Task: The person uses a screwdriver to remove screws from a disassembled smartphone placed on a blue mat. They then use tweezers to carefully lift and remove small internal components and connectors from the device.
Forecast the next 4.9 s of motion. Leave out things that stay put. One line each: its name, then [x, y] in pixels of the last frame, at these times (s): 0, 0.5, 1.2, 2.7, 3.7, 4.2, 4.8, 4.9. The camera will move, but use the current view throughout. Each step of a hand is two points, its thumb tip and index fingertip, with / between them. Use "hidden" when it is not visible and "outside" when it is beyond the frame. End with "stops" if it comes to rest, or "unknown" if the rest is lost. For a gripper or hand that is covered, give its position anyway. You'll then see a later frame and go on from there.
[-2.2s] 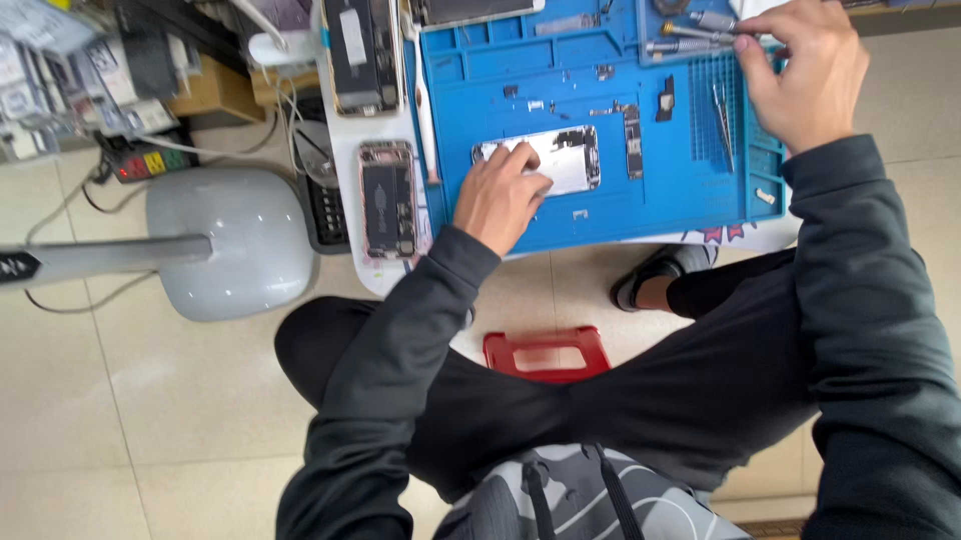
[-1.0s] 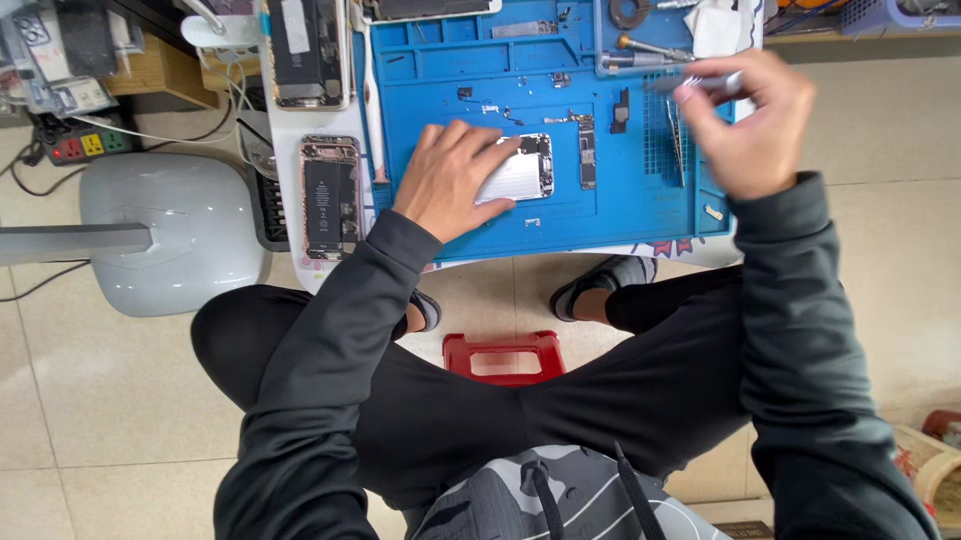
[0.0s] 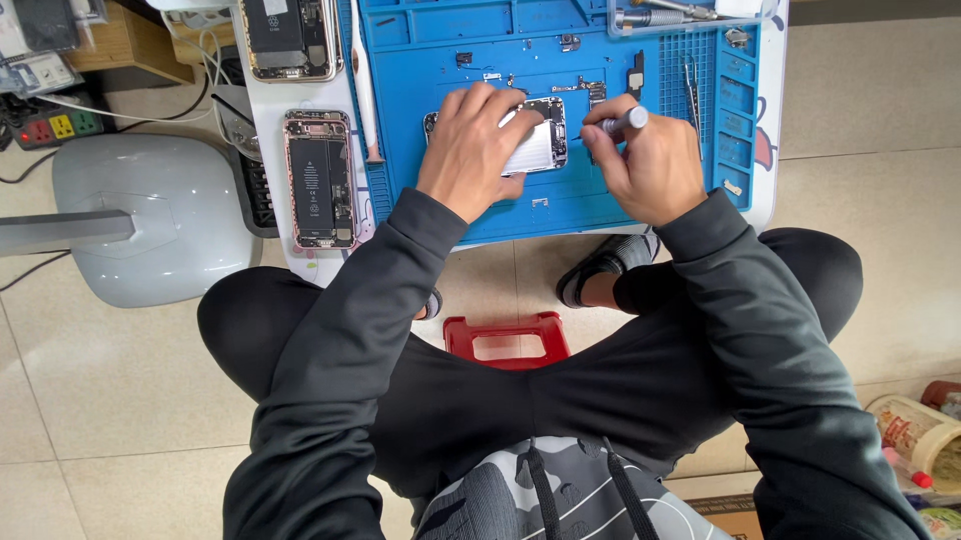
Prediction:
silver precision screwdriver: [616, 125] [589, 137] [584, 139] hidden hidden [583, 143] stops
left hand: [518, 176]/[533, 117] [514, 175]/[534, 117] [515, 174]/[532, 111] [494, 173]/[503, 117] stops
right hand: [583, 131]/[588, 122] [565, 143]/[568, 137] [562, 146]/[565, 138] [560, 130]/[585, 128] [557, 126]/[566, 125] [575, 144]/[578, 126] [592, 136]/[578, 111] [573, 131]/[577, 114]

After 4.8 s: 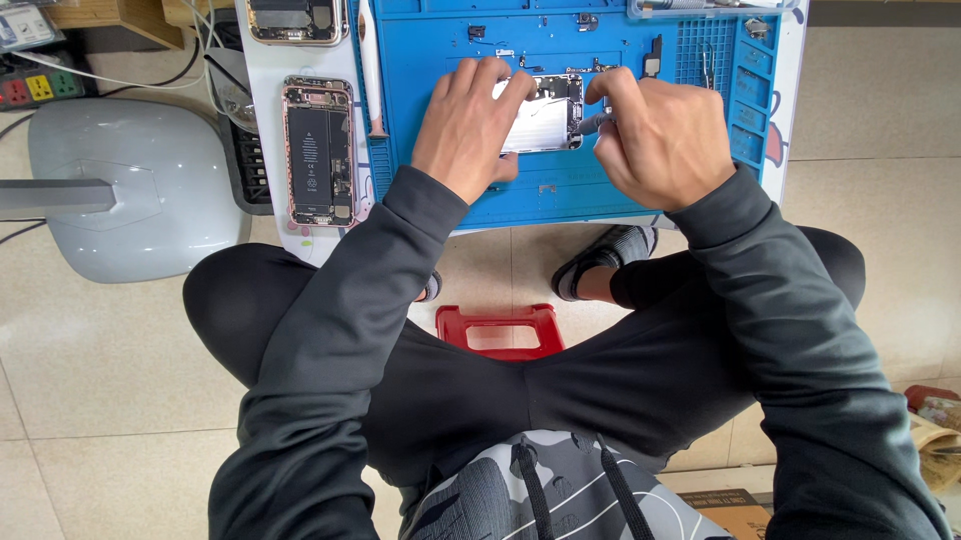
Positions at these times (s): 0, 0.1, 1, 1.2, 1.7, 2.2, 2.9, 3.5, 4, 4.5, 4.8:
silver precision screwdriver: [596, 125] [602, 121] [600, 120] [606, 117] [762, 2] outside outside hidden hidden hidden hidden
metal tweezers: [707, 73] [707, 73] [707, 73] [707, 73] [707, 73] [707, 73] [749, 114] [712, 192] [658, 114] [632, 114] [629, 121]
left hand: [501, 158]/[519, 97] [502, 158]/[520, 94] [503, 155]/[521, 94] [506, 157]/[524, 89] [502, 154]/[509, 122] [503, 153]/[509, 123] [503, 152]/[511, 123] [502, 152]/[519, 129] stops
right hand: [612, 120]/[599, 92] [592, 113]/[598, 96] [590, 117]/[588, 98] [594, 117]/[596, 91] outside/[755, 2] unknown

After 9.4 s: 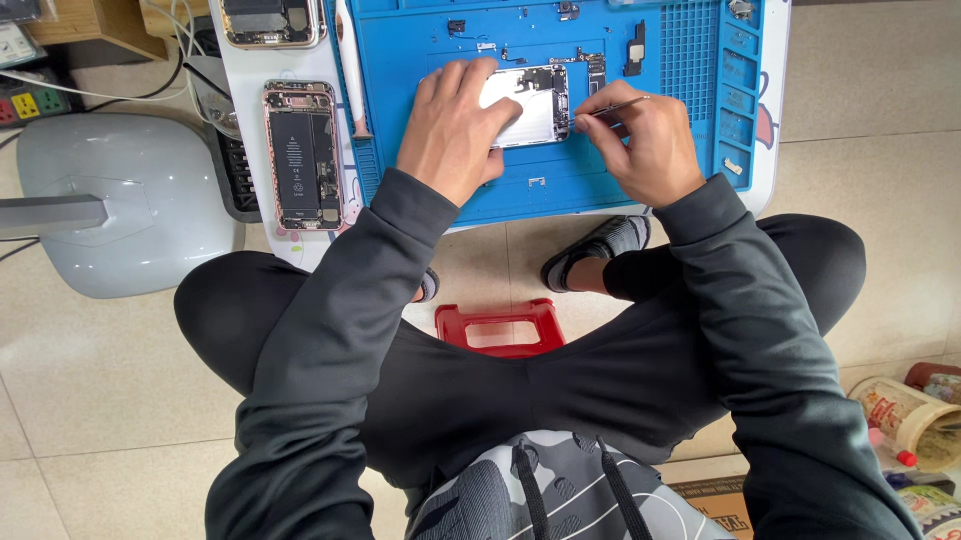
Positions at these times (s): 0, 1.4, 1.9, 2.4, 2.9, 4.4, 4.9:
metal tweezers: [610, 110] [649, 109] [637, 126] [627, 129] [514, 163] [627, 58] [708, 80]
tiny dark phone component: hidden [555, 91] [557, 100] [556, 102] [478, 184] [480, 183] hidden
left hand: [485, 149]/[501, 122] [553, 111]/[543, 102] [556, 112]/[546, 102] [555, 114]/[546, 103] [463, 132]/[468, 129] [470, 127]/[471, 119] [548, 163]/[544, 130]
right hand: [579, 118]/[579, 114] [594, 105]/[599, 94] [578, 119]/[584, 117] [577, 118]/[583, 116] [507, 162]/[507, 157] [659, 73]/[661, 15] [701, 89]/[703, 81]

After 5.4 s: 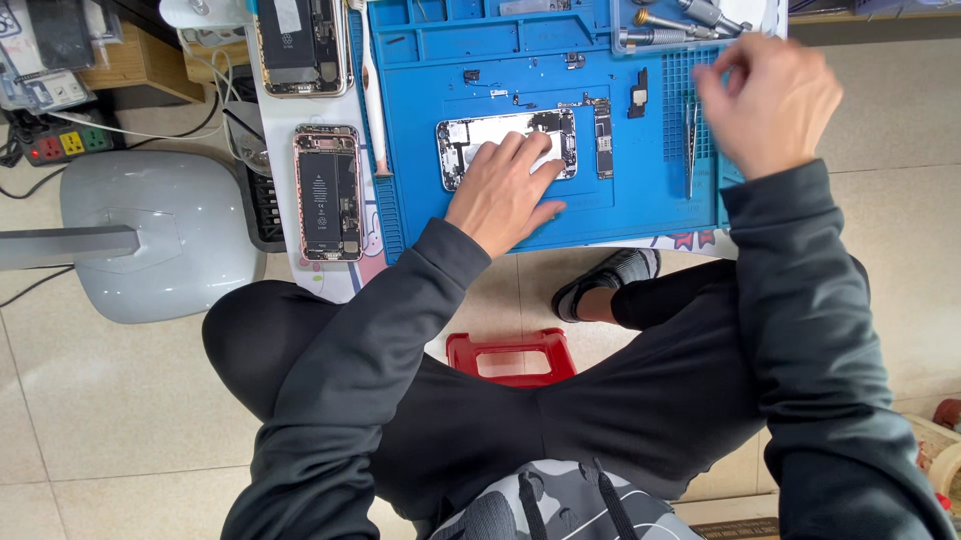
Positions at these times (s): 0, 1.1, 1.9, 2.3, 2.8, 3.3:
silver precision screwdriver: [706, 13] [694, 90] [614, 142] [596, 148] stops
right hand: [697, 68]/[720, 83] [671, 88]/[669, 76] [599, 147]/[602, 137] [580, 157]/[584, 149] stops

